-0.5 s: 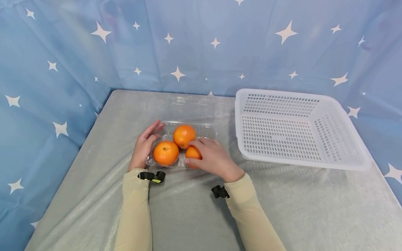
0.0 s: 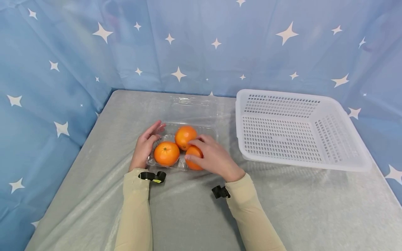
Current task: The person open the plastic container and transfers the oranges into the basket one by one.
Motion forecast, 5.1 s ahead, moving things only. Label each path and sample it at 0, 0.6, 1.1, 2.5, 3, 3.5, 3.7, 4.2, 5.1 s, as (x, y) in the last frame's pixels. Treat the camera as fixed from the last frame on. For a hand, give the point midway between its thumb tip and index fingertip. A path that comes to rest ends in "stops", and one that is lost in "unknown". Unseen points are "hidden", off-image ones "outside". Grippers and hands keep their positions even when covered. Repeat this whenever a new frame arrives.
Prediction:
orange: (197, 158) (197, 158) (196, 158) (193, 157) (198, 153) (202, 148) (204, 146) (205, 145) (206, 142)
right hand: (191, 152) (192, 154) (192, 149) (191, 152) (195, 148) (200, 143) (202, 141) (205, 141) (206, 139)

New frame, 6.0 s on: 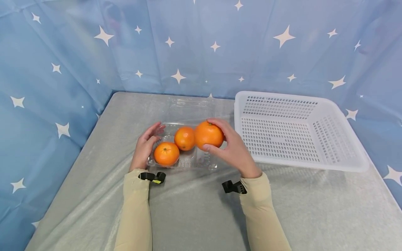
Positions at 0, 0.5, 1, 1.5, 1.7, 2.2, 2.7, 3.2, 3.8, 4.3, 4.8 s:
orange: (209, 136) (212, 135) (216, 133) (220, 131) (223, 130) (230, 126) (238, 124) (246, 123) (258, 122) (273, 123) (274, 113)
right hand: (210, 134) (214, 133) (219, 131) (223, 128) (226, 126) (233, 122) (241, 120) (252, 118) (261, 123) (277, 124) (277, 117)

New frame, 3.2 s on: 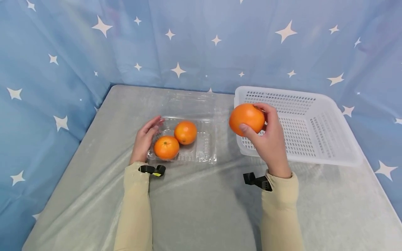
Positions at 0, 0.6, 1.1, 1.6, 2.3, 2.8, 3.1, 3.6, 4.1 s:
orange: (247, 120) (259, 119) (274, 120) (274, 110) (270, 103) (271, 106) (276, 105) (282, 104) (290, 103)
right hand: (253, 115) (261, 120) (277, 121) (277, 114) (271, 103) (270, 106) (275, 104) (281, 101) (293, 97)

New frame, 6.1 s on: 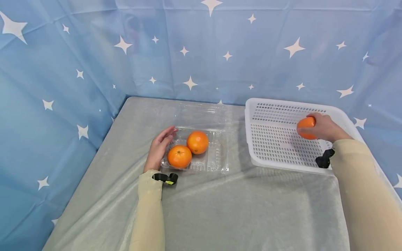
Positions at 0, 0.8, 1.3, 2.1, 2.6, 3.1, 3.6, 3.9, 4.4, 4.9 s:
right hand: (308, 124) (310, 130) (309, 131) (311, 126) (308, 118) (299, 110) (287, 109) (278, 110) (273, 110) (258, 118)

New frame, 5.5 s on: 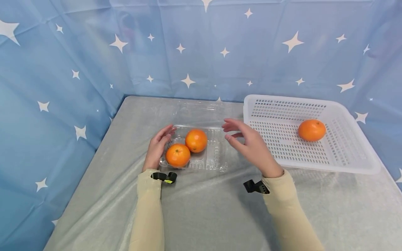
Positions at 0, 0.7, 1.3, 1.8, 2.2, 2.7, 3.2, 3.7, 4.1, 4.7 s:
right hand: (229, 129) (211, 136) (206, 138) (203, 141) (197, 148) (196, 150) (198, 149) (201, 147) stops

